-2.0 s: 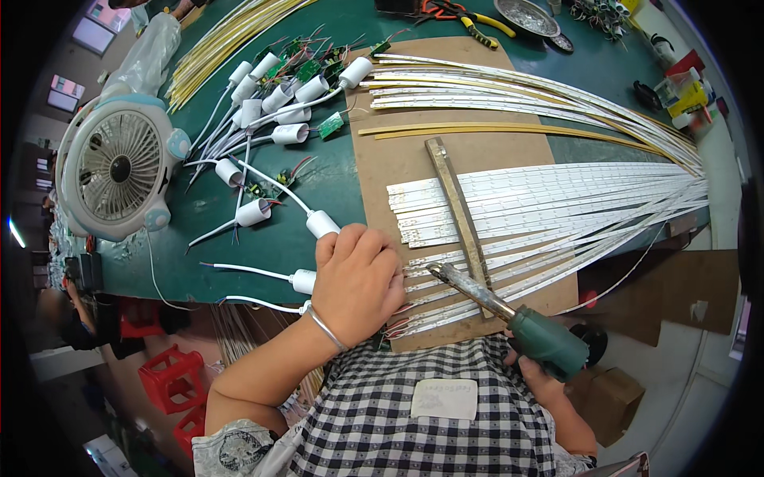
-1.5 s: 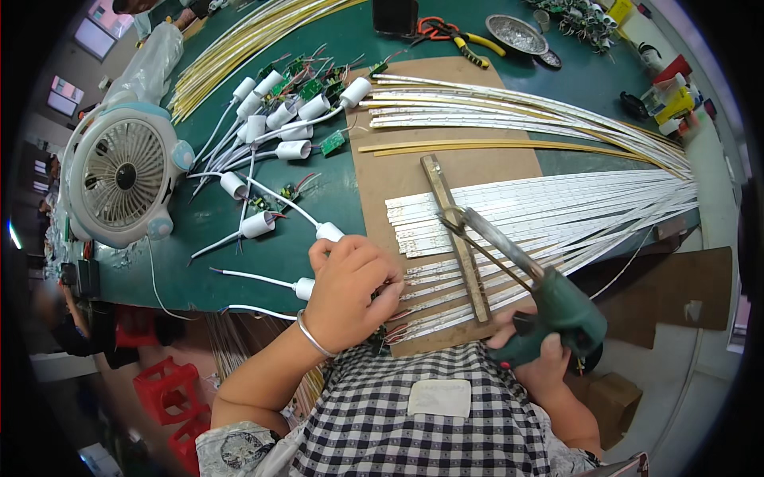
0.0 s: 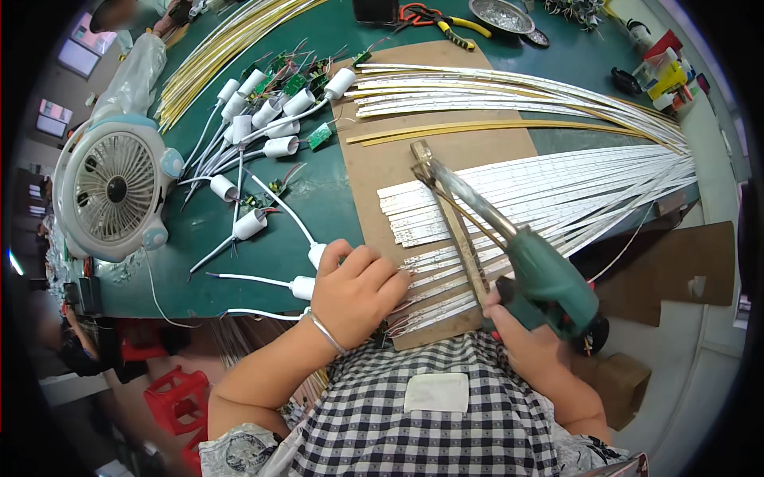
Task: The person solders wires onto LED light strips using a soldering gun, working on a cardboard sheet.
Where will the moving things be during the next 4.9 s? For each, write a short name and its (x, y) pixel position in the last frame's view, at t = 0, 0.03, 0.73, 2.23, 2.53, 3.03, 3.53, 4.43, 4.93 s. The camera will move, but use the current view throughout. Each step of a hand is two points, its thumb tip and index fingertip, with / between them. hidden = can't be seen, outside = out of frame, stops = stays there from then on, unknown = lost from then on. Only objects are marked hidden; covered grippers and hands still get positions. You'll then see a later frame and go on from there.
green soldering gun: (543, 274) (546, 279) (531, 334) (522, 338) (533, 338) (532, 340) (530, 339) (532, 339) (525, 336)
right hand: (489, 309)/(487, 295) (495, 314)/(491, 303) (501, 360)/(502, 341) (498, 358)/(495, 337) (504, 357)/(502, 340) (507, 362)/(511, 334) (506, 359)/(507, 332) (505, 360)/(513, 328) (502, 357)/(501, 334)

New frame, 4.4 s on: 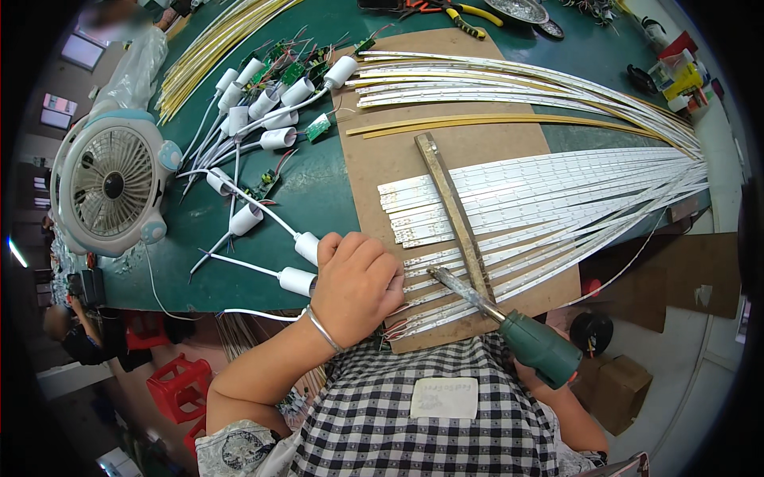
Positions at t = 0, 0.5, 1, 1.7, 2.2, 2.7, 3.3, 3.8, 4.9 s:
green soldering gun: (535, 345) (528, 342) (556, 331) (563, 331) (574, 318) (572, 306) (572, 307) (570, 309) (577, 309)
white end cap with cord and circuit board: (308, 247) (309, 244) (309, 244) (300, 278) stops
white end cap with cord and circuit board: (246, 219) (246, 219) (246, 219) (246, 219) (246, 219) (251, 211) (249, 216) (292, 211) (302, 209)
white end cap with cord and circuit board: (297, 281) (297, 281) (297, 281) (297, 281) (305, 306) (311, 305) stops
left hand: (395, 279)/(391, 275) (396, 280)/(394, 274) (395, 278)/(396, 275) (300, 258)/(335, 236) (282, 312)/(300, 287) (265, 210)/(259, 204) (263, 213)/(257, 209) (322, 222)/(309, 181) (349, 195)/(345, 190)
right hand: (506, 365)/(516, 332) (502, 363)/(503, 339) (528, 349)/(525, 322) (538, 347)/(537, 318) (544, 343)/(549, 309) (548, 332)/(555, 297) stops

